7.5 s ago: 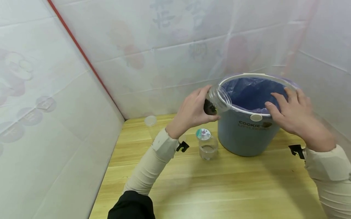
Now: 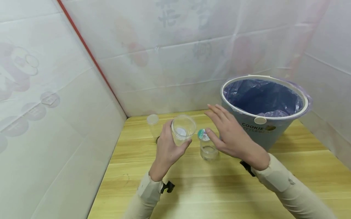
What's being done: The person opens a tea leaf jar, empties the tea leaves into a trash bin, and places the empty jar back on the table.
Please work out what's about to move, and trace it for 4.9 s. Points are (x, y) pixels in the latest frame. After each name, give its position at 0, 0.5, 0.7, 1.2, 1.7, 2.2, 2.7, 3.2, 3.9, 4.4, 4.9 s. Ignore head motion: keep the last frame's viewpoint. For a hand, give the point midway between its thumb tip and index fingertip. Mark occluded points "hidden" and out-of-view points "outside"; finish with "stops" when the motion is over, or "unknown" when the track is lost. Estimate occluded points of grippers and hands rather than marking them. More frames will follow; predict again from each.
small translucent white lid: (152, 119) (152, 119) (152, 119) (152, 119) (152, 119) (152, 119) (152, 119) (152, 119) (153, 119) (153, 117) (160, 115)

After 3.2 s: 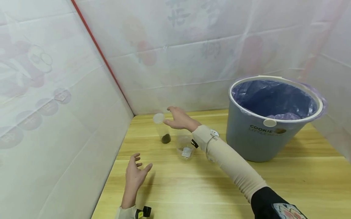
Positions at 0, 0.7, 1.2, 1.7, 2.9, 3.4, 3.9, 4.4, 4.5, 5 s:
tall narrow clear tea jar: (163, 130) (163, 130) (162, 130) (163, 131) (171, 146) (173, 143) (169, 145) (157, 147) (155, 148) (149, 152)
small translucent white lid: (159, 118) (159, 118) (159, 116) (166, 114) (183, 133) (185, 132) (182, 134) (178, 116) (174, 117) hidden
left hand: (145, 161) (146, 161) (152, 148) (164, 138) (173, 152) (172, 150) (167, 152) (157, 155) (155, 156) (149, 160)
right hand: (166, 115) (160, 118) (159, 117) (165, 116) (185, 142) (184, 126) (179, 136) (174, 118) (172, 118) (168, 127)

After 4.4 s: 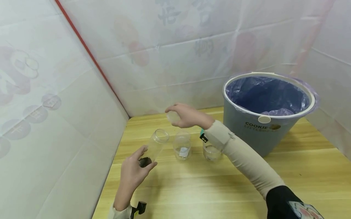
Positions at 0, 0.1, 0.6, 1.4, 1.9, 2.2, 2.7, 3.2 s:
tall narrow clear tea jar: (153, 149) (151, 150) (145, 155) (146, 157) (151, 151) (159, 142) (171, 136) (183, 125)
left hand: (153, 157) (151, 159) (146, 163) (148, 165) (153, 158) (161, 150) (172, 144) (182, 134)
right hand: (170, 119) (167, 119) (164, 128) (157, 137) (162, 119) (169, 109) (188, 109) (215, 105)

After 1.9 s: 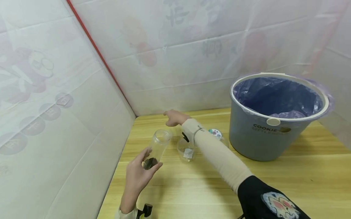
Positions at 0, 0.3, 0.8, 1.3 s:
tall narrow clear tea jar: (156, 150) (165, 141) (176, 137) (189, 125)
left hand: (158, 158) (166, 150) (177, 144) (187, 135)
right hand: (167, 119) (175, 109) (194, 110) (222, 106)

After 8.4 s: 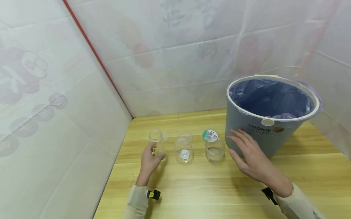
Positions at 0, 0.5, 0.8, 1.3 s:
left hand: (162, 150) (158, 151) (147, 145) (183, 144)
right hand: (232, 145) (232, 145) (234, 143) (222, 141)

